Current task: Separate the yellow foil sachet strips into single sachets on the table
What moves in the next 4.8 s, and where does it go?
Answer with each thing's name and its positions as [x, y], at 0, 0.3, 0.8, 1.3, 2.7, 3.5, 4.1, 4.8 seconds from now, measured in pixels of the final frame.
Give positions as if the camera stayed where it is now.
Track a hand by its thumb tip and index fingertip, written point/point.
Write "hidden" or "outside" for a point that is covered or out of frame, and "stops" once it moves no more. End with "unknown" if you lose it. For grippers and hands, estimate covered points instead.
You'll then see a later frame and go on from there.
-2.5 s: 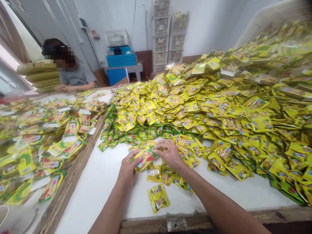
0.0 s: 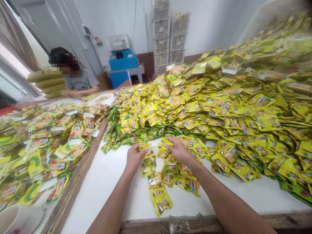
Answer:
small green foil sachet: hidden hidden [155, 158] [157, 150] [171, 140] [172, 139] [175, 137] [168, 139]
left hand: [150, 149]/[146, 147] [149, 147]/[144, 145] [143, 149]/[138, 148] [153, 150]/[148, 151] [148, 109]/[146, 107] unknown
right hand: [163, 144]/[161, 139] [168, 144]/[166, 138] [155, 158]/[157, 159] [155, 149]/[163, 151] [167, 139]/[168, 141] [169, 140]/[167, 140] [171, 138]/[172, 136] [167, 139]/[167, 141]

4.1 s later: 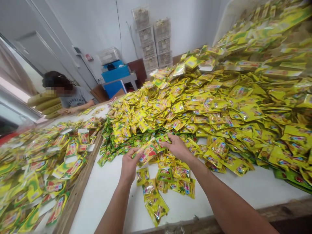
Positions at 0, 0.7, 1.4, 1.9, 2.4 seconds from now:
yellow-green carton with red print: [147, 153] [148, 155] [142, 161] [29, 153] [29, 153]
small green foil sachet: [163, 140] [156, 143] hidden hidden hidden
small yellow foil sachet: hidden hidden hidden [167, 144] [161, 141]
left hand: [143, 151]/[142, 150] [145, 151]/[145, 149] [142, 153]/[139, 151] [119, 138]/[118, 138] [141, 140]/[141, 143]
right hand: [158, 142]/[161, 140] [155, 144]/[156, 146] [151, 155]/[147, 151] [172, 144]/[174, 138] [161, 142]/[163, 137]

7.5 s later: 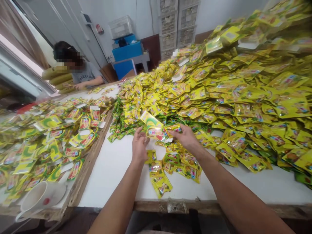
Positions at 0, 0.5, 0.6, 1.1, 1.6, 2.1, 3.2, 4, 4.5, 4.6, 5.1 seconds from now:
yellow-green carton with red print: [156, 133] [160, 148] [160, 143] [164, 137] [164, 137] [161, 144] [161, 146] [160, 149] [162, 149] [161, 140] [162, 143]
yellow-green carton with red print: [152, 121] hidden hidden hidden hidden [140, 134] stops
small yellow foil sachet: [173, 130] [170, 130] [177, 126] [178, 125] [180, 124] [172, 130] [171, 133] hidden hidden hidden hidden
left hand: [146, 135]/[140, 126] [165, 145]/[158, 144] [163, 141]/[156, 142] [153, 135]/[151, 127] [150, 131]/[142, 124] [166, 141]/[164, 137] [161, 139]/[163, 139] [161, 137]/[163, 135] [162, 139]/[163, 135] [165, 142]/[164, 135] [168, 146]/[166, 141]
right hand: [166, 131]/[168, 130] [166, 131]/[166, 130] [170, 126]/[170, 125] [171, 126]/[172, 124] [173, 125]/[175, 125] [168, 130]/[169, 131] [169, 135]/[170, 136] [163, 142]/[163, 135] [163, 142]/[160, 129] [164, 138]/[164, 126] [164, 139]/[161, 128]

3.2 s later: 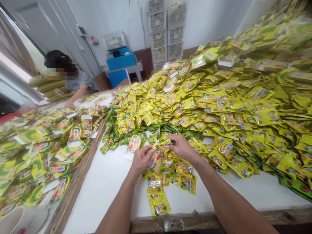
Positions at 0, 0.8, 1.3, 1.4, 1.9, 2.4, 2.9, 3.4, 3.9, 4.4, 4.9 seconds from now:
yellow-green carton with red print: [156, 157] [155, 160] [157, 159] [155, 150] [156, 154] [70, 129] hidden hidden hidden hidden hidden
yellow-green carton with red print: [135, 143] [135, 143] [135, 143] [135, 143] [135, 143] [135, 143] [138, 144] [139, 145] [145, 141] [146, 147] [146, 147]
left hand: [156, 149]/[157, 148] [155, 147]/[157, 145] [156, 149]/[157, 145] [159, 152]/[158, 144] [163, 156]/[160, 151] [83, 131]/[72, 132] [138, 143]/[129, 135] [158, 147]/[158, 146] [141, 138]/[143, 140] [142, 142]/[143, 141] [154, 146]/[150, 145]
right hand: [164, 144]/[164, 145] [157, 152]/[157, 145] [157, 152]/[154, 139] [158, 148]/[158, 136] [159, 149]/[155, 137] [168, 175]/[164, 165] [167, 139]/[164, 136] [167, 141]/[169, 131] [168, 139]/[166, 135] [158, 147]/[161, 146] [157, 146]/[161, 145]

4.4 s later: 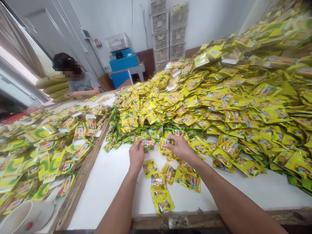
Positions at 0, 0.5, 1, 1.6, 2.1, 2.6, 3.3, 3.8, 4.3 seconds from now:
yellow-green carton with red print: [149, 144] [149, 144] [149, 144] [149, 144] [147, 148] [153, 148] [160, 149] [152, 157] hidden
small yellow foil sachet: [166, 144] [162, 145] [161, 140] [170, 136] [170, 136] [169, 137] [166, 138] hidden hidden
left hand: [145, 141]/[146, 139] [157, 144]/[153, 143] [157, 143]/[149, 141] [142, 145]/[141, 135] [147, 155]/[144, 144] [151, 148]/[152, 146] [158, 149]/[156, 144] [157, 150]/[156, 148] [124, 125]/[121, 119]
right hand: [161, 145]/[164, 144] [160, 144]/[164, 144] [159, 140]/[167, 144] [169, 136]/[178, 137] [169, 135]/[178, 137] [167, 137]/[176, 138] [166, 138]/[167, 137] [154, 149]/[155, 149] [164, 149]/[162, 145]

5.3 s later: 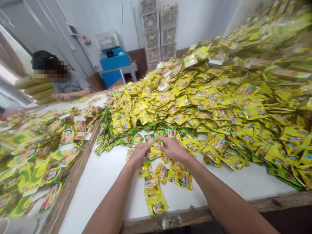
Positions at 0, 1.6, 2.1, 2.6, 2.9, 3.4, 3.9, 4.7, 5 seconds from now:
yellow carton with green swirl: hidden hidden hidden [167, 78] [135, 136] [154, 150] [152, 154] [147, 162] [141, 166]
yellow carton with green swirl: hidden [190, 60] [188, 64] [183, 66] stops
right hand: [157, 148]/[153, 145] [203, 64]/[201, 47] [199, 67]/[197, 52] [170, 87]/[171, 89] [143, 149]/[141, 148] [155, 144]/[157, 137] [157, 142]/[156, 138] [148, 151]/[144, 144] [145, 166]/[138, 150]

